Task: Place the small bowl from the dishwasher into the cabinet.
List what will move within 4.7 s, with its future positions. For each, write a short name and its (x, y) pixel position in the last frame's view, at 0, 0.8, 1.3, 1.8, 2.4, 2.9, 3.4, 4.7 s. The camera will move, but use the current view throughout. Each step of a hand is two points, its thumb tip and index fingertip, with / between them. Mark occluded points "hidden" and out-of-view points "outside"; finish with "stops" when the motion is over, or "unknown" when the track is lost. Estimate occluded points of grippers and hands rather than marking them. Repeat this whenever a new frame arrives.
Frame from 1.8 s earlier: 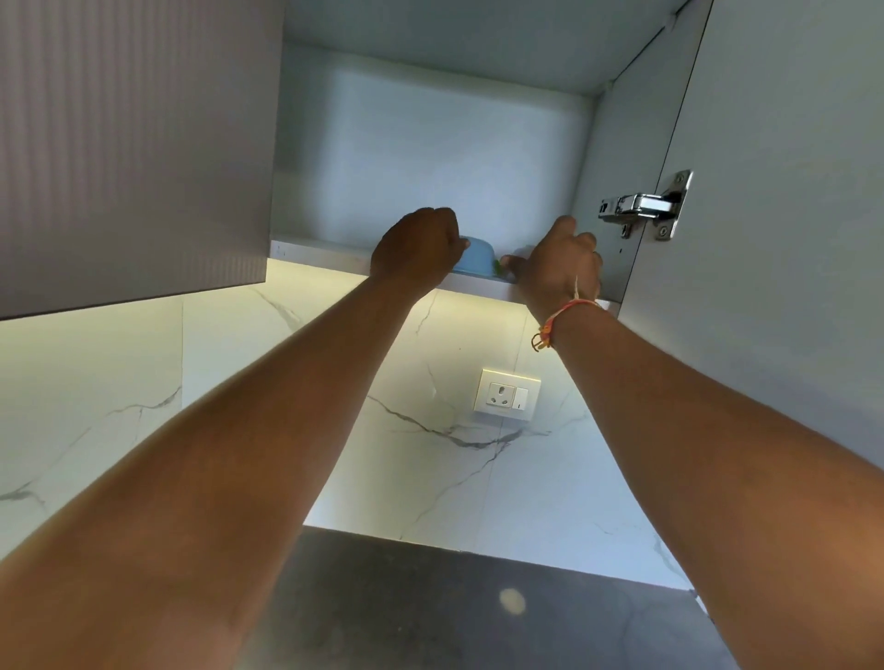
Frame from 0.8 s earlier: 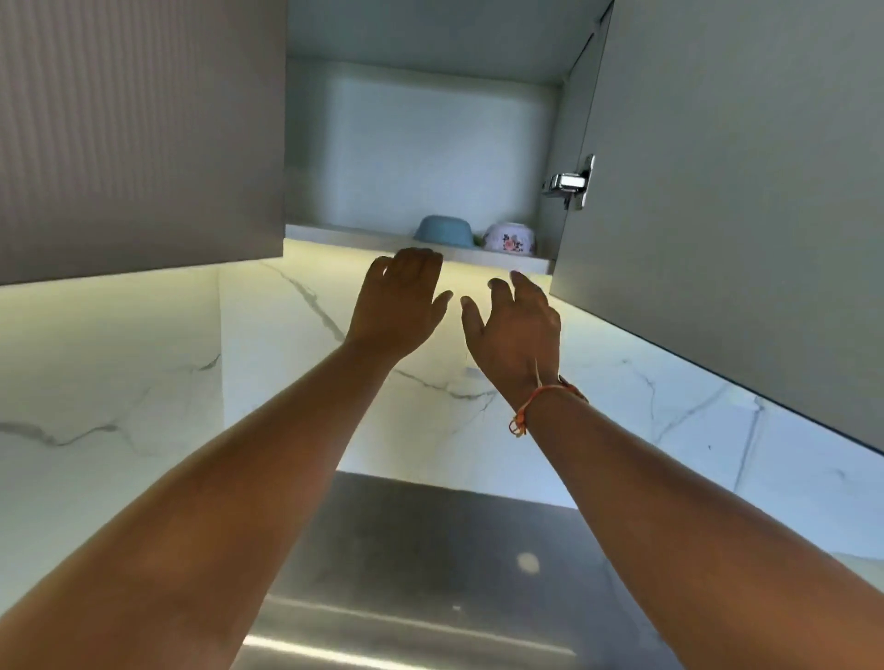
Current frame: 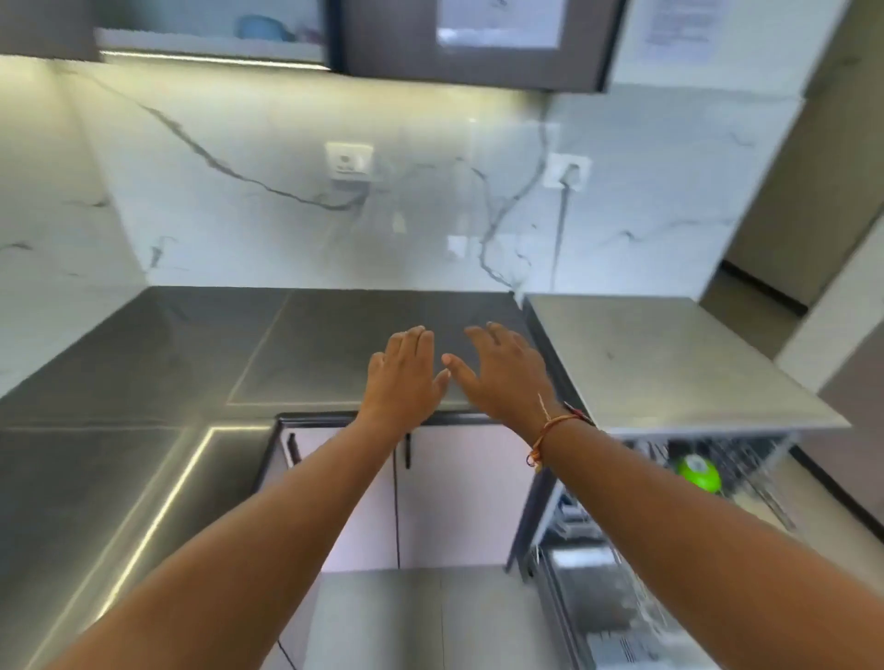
small green bowl: (699, 474) (699, 474) (699, 474) (701, 470) (705, 504) (700, 480) (545, 325) (210, 1)
left hand: (448, 371)/(427, 333) (690, 515)/(674, 491) (718, 489)/(697, 458) (712, 488)/(690, 449) (718, 528)/(694, 476) (724, 518)/(683, 449) (577, 366)/(525, 292) (240, 24)/outside
right hand: (447, 357)/(471, 330) (703, 513)/(724, 518) (711, 522)/(734, 523) (717, 531)/(741, 530) (730, 517)/(754, 523) (726, 465)/(751, 462) (583, 305)/(601, 270) (155, 69)/outside

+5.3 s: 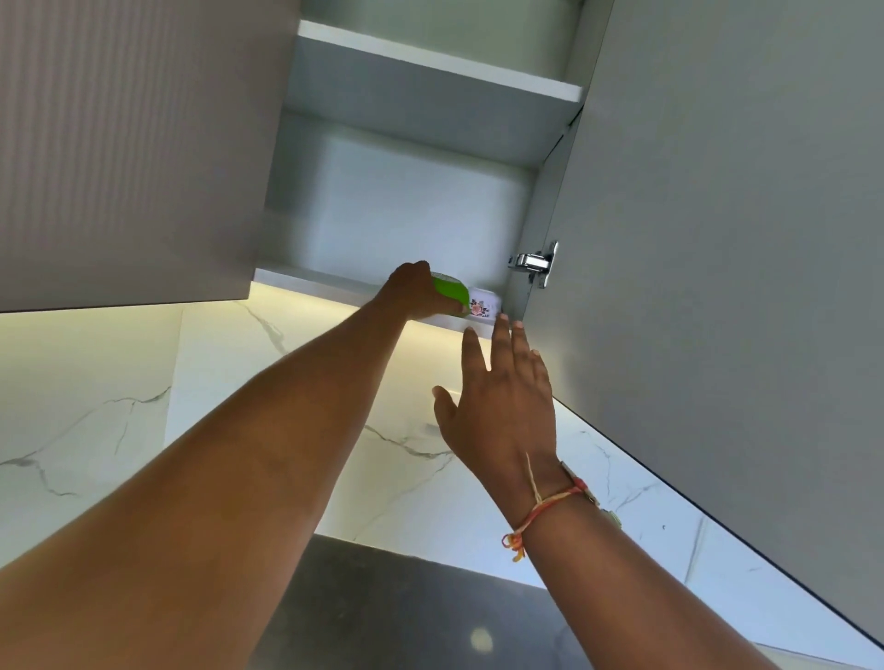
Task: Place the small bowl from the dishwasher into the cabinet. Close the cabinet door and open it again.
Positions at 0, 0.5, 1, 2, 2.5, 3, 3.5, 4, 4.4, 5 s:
small green bowl: (446, 292) (451, 299) (488, 313) hidden hidden hidden hidden hidden hidden hidden
ribbed brown cabinet door: (725, 263) (725, 263) (725, 263) (725, 75) (475, 166) (445, 180) (443, 205) (341, 150) stops
left hand: (466, 310)/(428, 285) (467, 300)/(428, 273) (477, 311)/(464, 276) (545, 454)/(589, 292) (285, 349)/(241, 237) (269, 321)/(264, 255) (290, 311)/(289, 263) (257, 323)/(227, 255) unknown
right hand: (438, 382)/(471, 325) (445, 393)/(474, 333) (519, 520)/(539, 446) (507, 523)/(544, 372) (319, 353)/(309, 273) (317, 322)/(302, 264) (341, 320)/(338, 275) (282, 292)/(316, 247) unknown

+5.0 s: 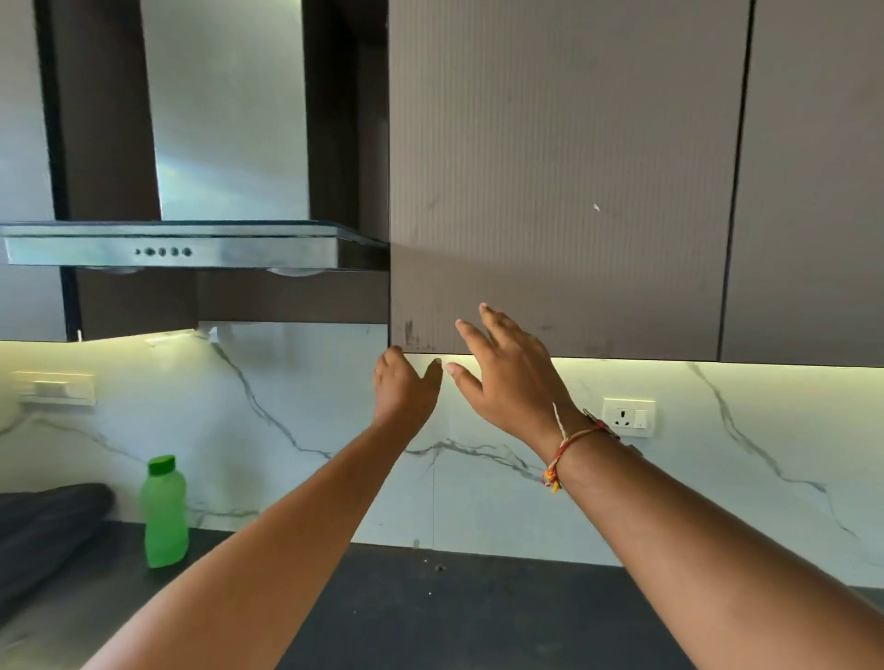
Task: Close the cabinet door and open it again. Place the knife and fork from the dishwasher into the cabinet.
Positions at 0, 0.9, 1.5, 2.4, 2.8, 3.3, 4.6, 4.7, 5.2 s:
ribbed brown cabinet door with white mark: (564, 180) (481, 211) (624, 131) outside (820, 279) stops
left hand: (435, 361)/(404, 350) (380, 354)/(410, 348) (502, 435)/(540, 456) outside outside outside unknown
right hand: (452, 364)/(464, 321) (386, 358)/(417, 309) (492, 420)/(559, 324) outside outside unknown

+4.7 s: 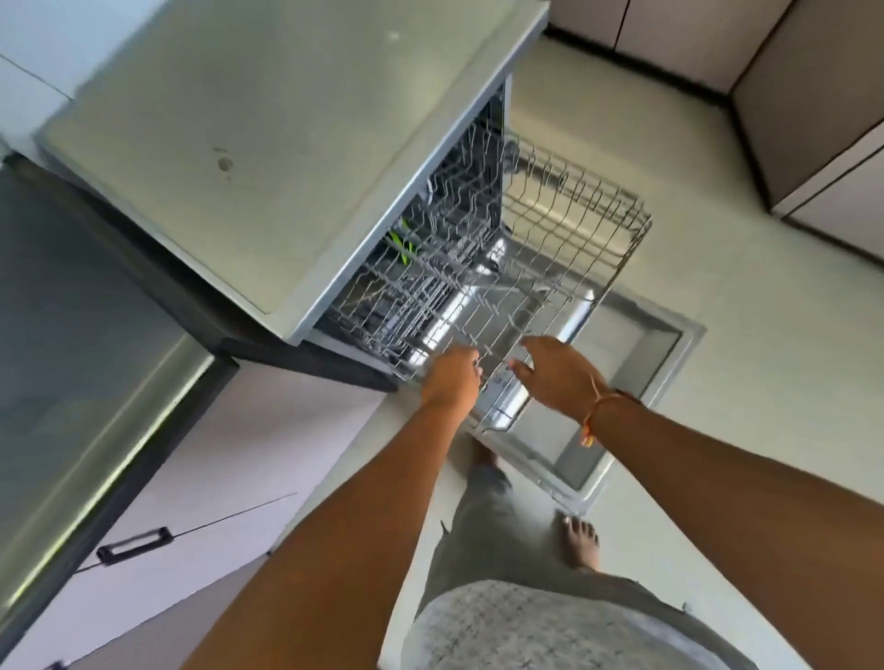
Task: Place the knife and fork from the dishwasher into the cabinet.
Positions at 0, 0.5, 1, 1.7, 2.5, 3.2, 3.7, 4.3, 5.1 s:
steel table knife: hidden hidden hidden (444, 319) outside hidden hidden hidden hidden
steel fork: hidden hidden hidden (464, 302) outside hidden hidden hidden hidden
left hand: (471, 364)/(473, 355) (441, 343)/(438, 353) (419, 341)/(427, 341) (428, 319)/(431, 321) outside unknown
right hand: (511, 360)/(523, 346) (491, 366)/(498, 361) (475, 348)/(478, 357) (475, 328)/(474, 343) outside unknown

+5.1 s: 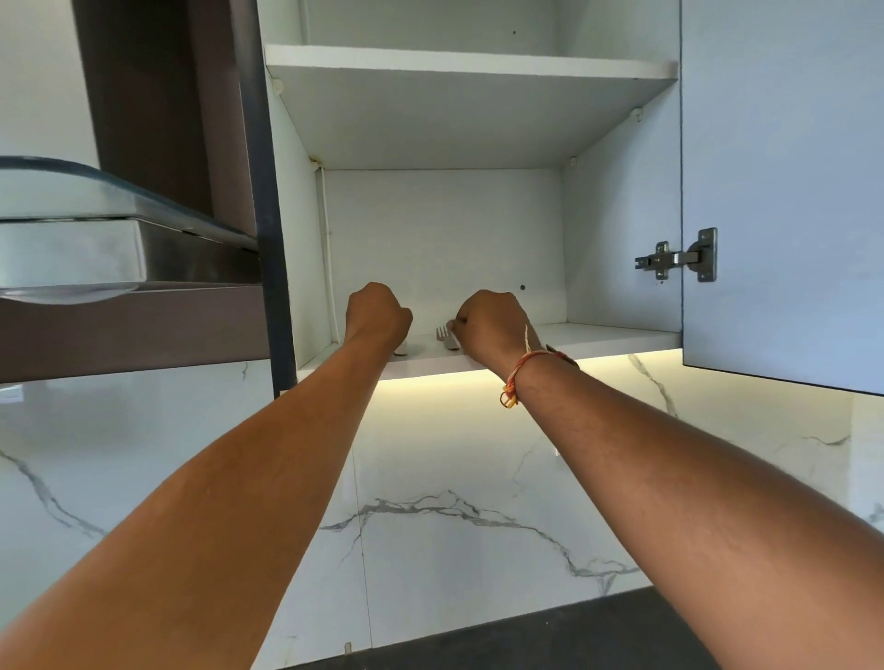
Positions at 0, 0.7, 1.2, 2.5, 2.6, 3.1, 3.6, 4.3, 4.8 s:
left hand: (394, 316)/(389, 325) (617, 621)/(597, 565) unknown
right hand: (452, 320)/(464, 333) (666, 607)/(718, 581) unknown

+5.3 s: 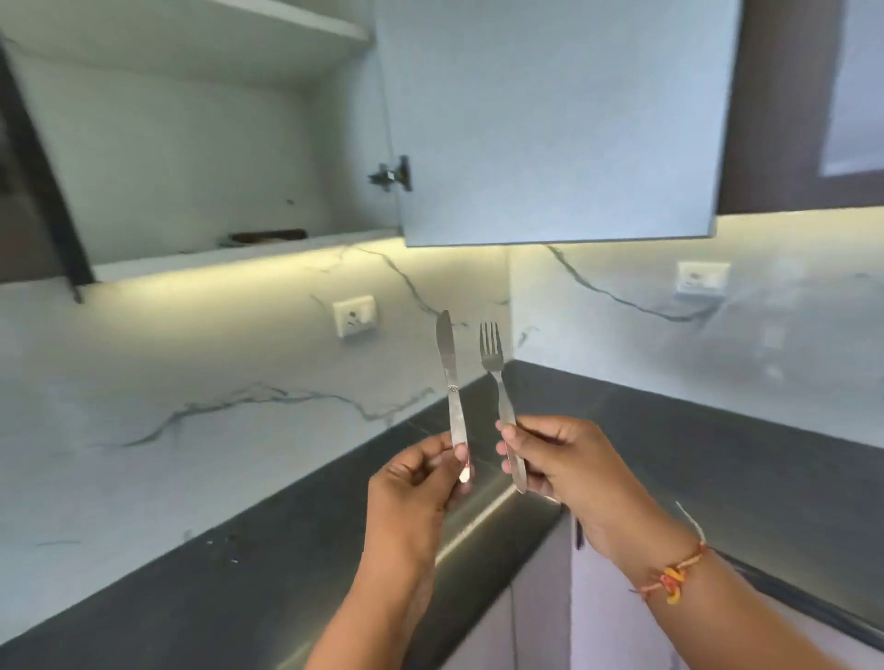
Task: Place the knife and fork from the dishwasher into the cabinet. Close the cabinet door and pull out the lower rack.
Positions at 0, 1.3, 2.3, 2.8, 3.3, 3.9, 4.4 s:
ribbed brown cabinet door with white mark: (559, 117) (559, 117) (559, 117) (559, 117) (559, 117) (617, 28) (351, 52)
steel fork: (503, 401) (354, 224) (352, 227) (349, 228) (346, 229) (346, 229) hidden
left hand: (467, 459)/(475, 445) (340, 214)/(331, 214) (334, 227)/(335, 224) (400, 255)/(394, 211) (510, 257)/(498, 180) (652, 235)/(643, 136) (367, 283)/(342, 204)
right hand: (505, 434)/(496, 430) (356, 229)/(361, 230) (368, 224)/(358, 226) (422, 234)/(440, 197) (635, 193)/(715, 146) (731, 160)/(697, 137) (361, 300)/(344, 213)

